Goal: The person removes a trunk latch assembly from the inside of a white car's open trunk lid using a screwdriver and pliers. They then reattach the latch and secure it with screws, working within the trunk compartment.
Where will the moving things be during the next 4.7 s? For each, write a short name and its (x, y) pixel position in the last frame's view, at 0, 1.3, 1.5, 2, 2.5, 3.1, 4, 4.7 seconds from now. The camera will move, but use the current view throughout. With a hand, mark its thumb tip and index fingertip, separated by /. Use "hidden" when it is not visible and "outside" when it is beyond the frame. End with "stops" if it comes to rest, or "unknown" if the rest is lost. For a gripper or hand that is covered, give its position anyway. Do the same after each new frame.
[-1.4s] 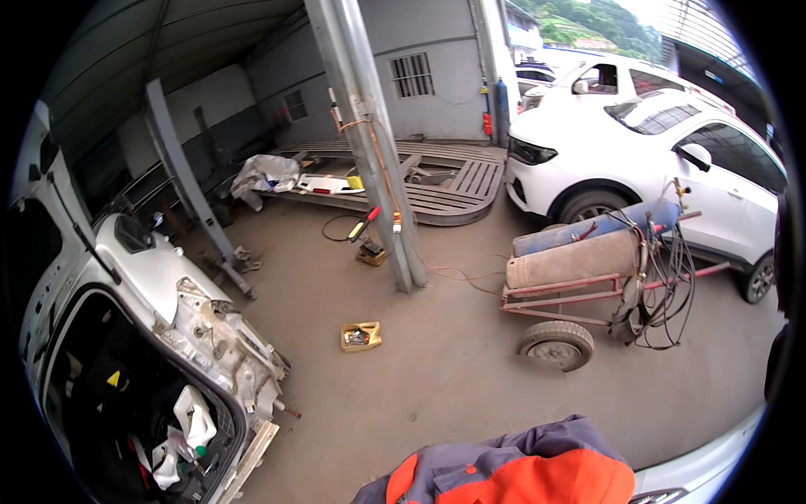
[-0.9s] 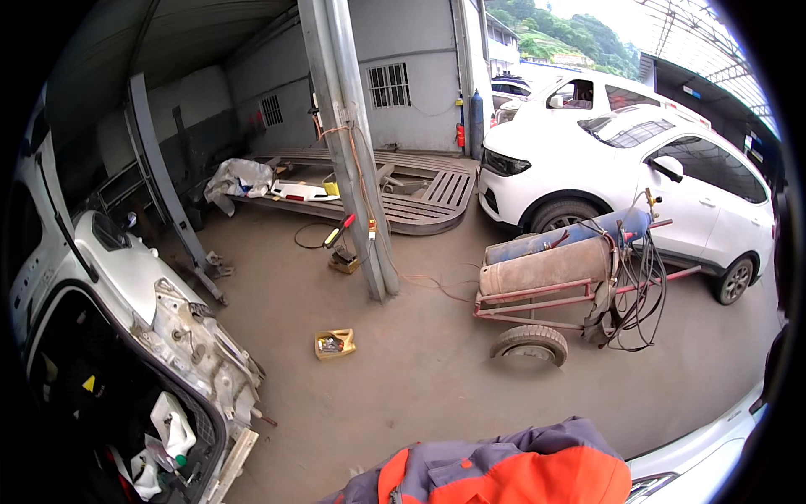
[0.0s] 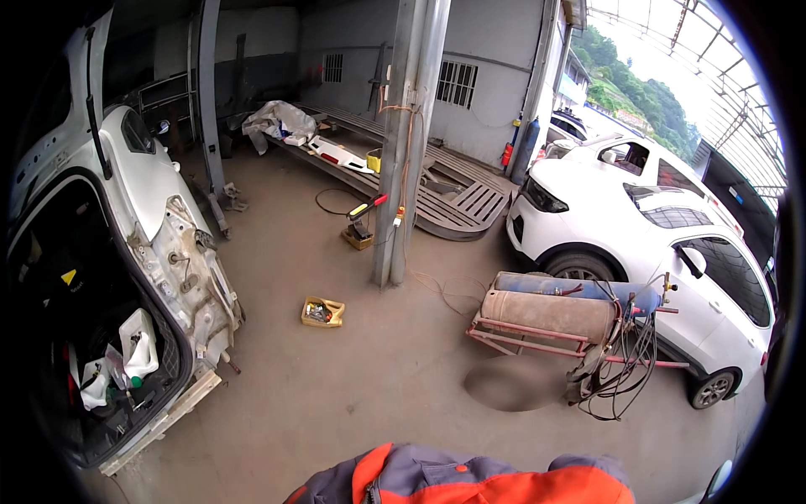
left hand: (402, 469)/(396, 464) (364, 453)/(365, 451) (360, 457)/(364, 456) (383, 482)/(389, 481) outside/(405, 503) outside outside unknown

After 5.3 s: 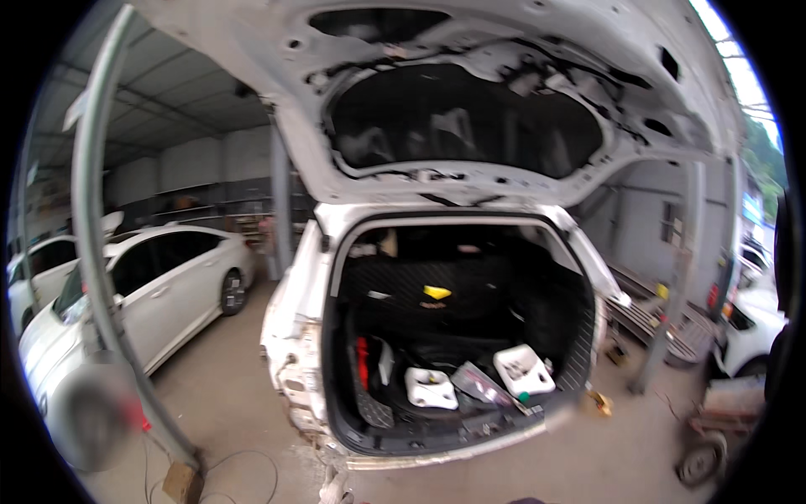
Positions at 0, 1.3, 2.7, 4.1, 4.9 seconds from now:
flat metal pry tool with a bent tip: hidden hidden hidden (404, 60) (379, 72)
left hand: (346, 476)/(343, 467) outside/(401, 498) (416, 495)/(418, 502) (265, 311)/(271, 316) (271, 50)/(269, 65)
right hand: outside outside/(398, 497) (513, 382)/(512, 381) (435, 87)/(433, 79) (392, 86)/(386, 81)

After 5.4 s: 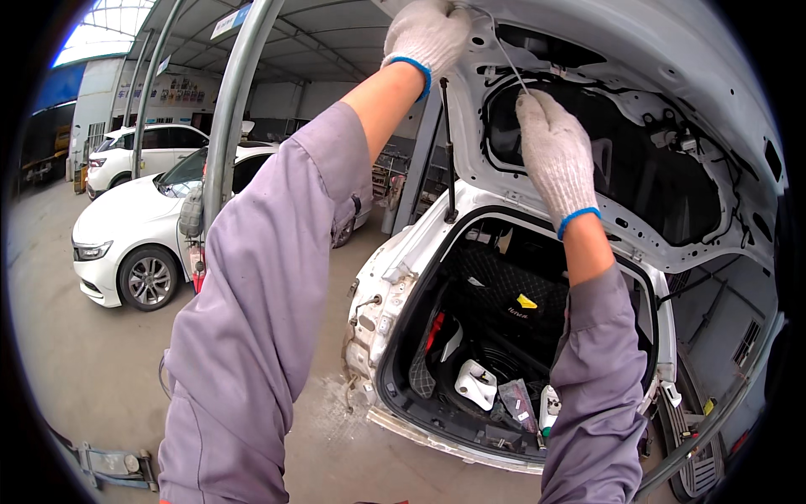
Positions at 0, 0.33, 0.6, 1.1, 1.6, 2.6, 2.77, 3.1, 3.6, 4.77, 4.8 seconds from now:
flat metal pry tool with a bent tip: (524, 88) (521, 87) (519, 89) (520, 87) (529, 72) (538, 66) (544, 54) (549, 41) (549, 254) (513, 437) (512, 434)
left hand: (459, 5)/(449, 16) (455, 1)/(442, 15) (455, 2)/(443, 15) (457, 9)/(443, 20) (459, 12)/(444, 25) (472, 21)/(464, 18) (469, 5)/(463, 13) (466, 14)/(460, 14) (457, 227)/(438, 225) (467, 374)/(463, 372) (467, 373)/(465, 371)
right hand: (528, 97)/(524, 105) (526, 94)/(523, 109) (523, 96)/(522, 112) (526, 97)/(524, 115) (536, 81)/(535, 86) (541, 97)/(559, 92) (562, 80)/(562, 72) (570, 58)/(576, 55) (557, 276)/(564, 275) (507, 439)/(504, 444) (506, 435)/(504, 439)

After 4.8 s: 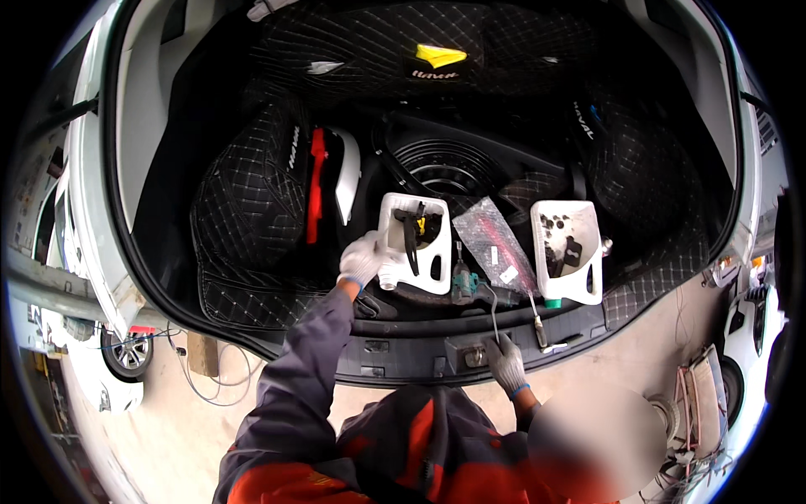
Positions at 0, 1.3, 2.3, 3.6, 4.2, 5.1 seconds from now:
flat metal pry tool with a bent tip: (496, 333) (369, 325) (172, 417) (215, 459) (216, 463) (330, 428)
left hand: (389, 246)/(385, 239) (222, 451)/(221, 442) (159, 443)/(156, 417) (200, 451)/(205, 446) (210, 457)/(215, 451) (292, 437)/(303, 420)
right hand: (487, 343)/(486, 344) (367, 336)/(381, 331) (187, 413)/(191, 397) unknown

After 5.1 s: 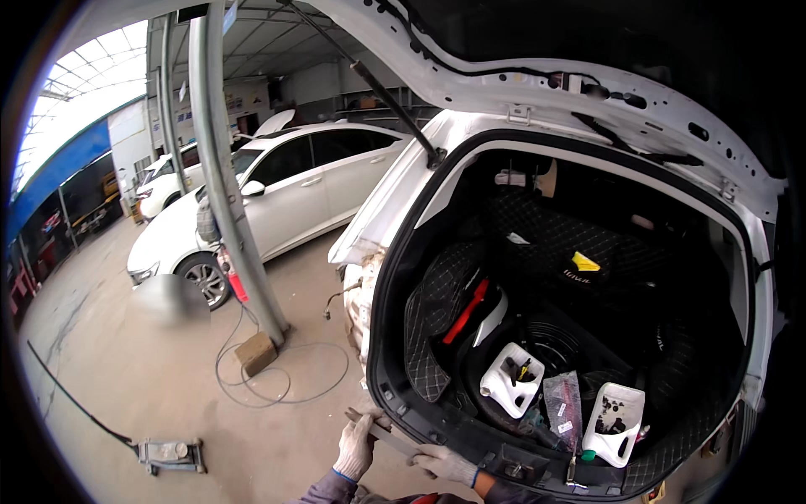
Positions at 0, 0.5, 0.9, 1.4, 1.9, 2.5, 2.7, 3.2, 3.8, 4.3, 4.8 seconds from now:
flat metal pry tool with a bent tip: (393, 437) (445, 451) (452, 456) (450, 431) (453, 440) (454, 434) (455, 434) (456, 423) (458, 407) (463, 131) (442, 53)
left hand: (366, 417)/(380, 417) (424, 431)/(428, 433) (429, 432)/(433, 431) (436, 409)/(431, 404) (406, 411)/(403, 408) (389, 268)/(395, 258) (402, 136)/(402, 118) (404, 26)/(392, 17) (401, 19)/(390, 21) (400, 19)/(387, 30) (406, 20)/(394, 29)
right hand: (413, 460)/(407, 464) (473, 467)/(469, 468) (469, 471)/(469, 468) (460, 447)/(461, 445) (457, 449)/(465, 444) (458, 440)/(465, 431) (458, 440)/(467, 438) (455, 440)/(462, 439) (458, 407)/(455, 407) (455, 110)/(455, 110) (431, 56)/(432, 56)

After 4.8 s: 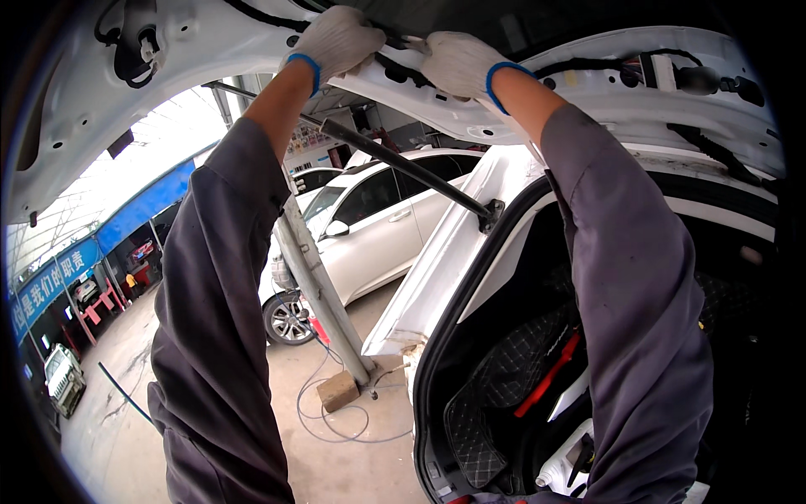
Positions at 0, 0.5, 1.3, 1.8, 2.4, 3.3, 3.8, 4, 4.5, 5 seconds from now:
flat metal pry tool with a bent tip: (456, 66) (456, 58) (446, 47) (434, 56) (431, 52) (447, 60) (447, 62) (441, 64) (432, 62) (443, 63)
left hand: (376, 37)/(366, 55) (381, 43)/(372, 58) (385, 32)/(383, 46) (389, 24)/(384, 45) (391, 29)/(381, 50) (388, 29)/(385, 47) (390, 40)/(381, 59) (388, 46)/(373, 65) (385, 44)/(359, 57) (388, 42)/(376, 57)
right hand: (440, 73)/(443, 73) (434, 60)/(439, 68) (420, 57)/(421, 53) (428, 58)/(437, 53) (414, 52)/(424, 54) (433, 62)/(440, 58) (433, 69)/(441, 65) (432, 69)/(435, 66) (423, 71)/(422, 69) (434, 68)/(431, 67)

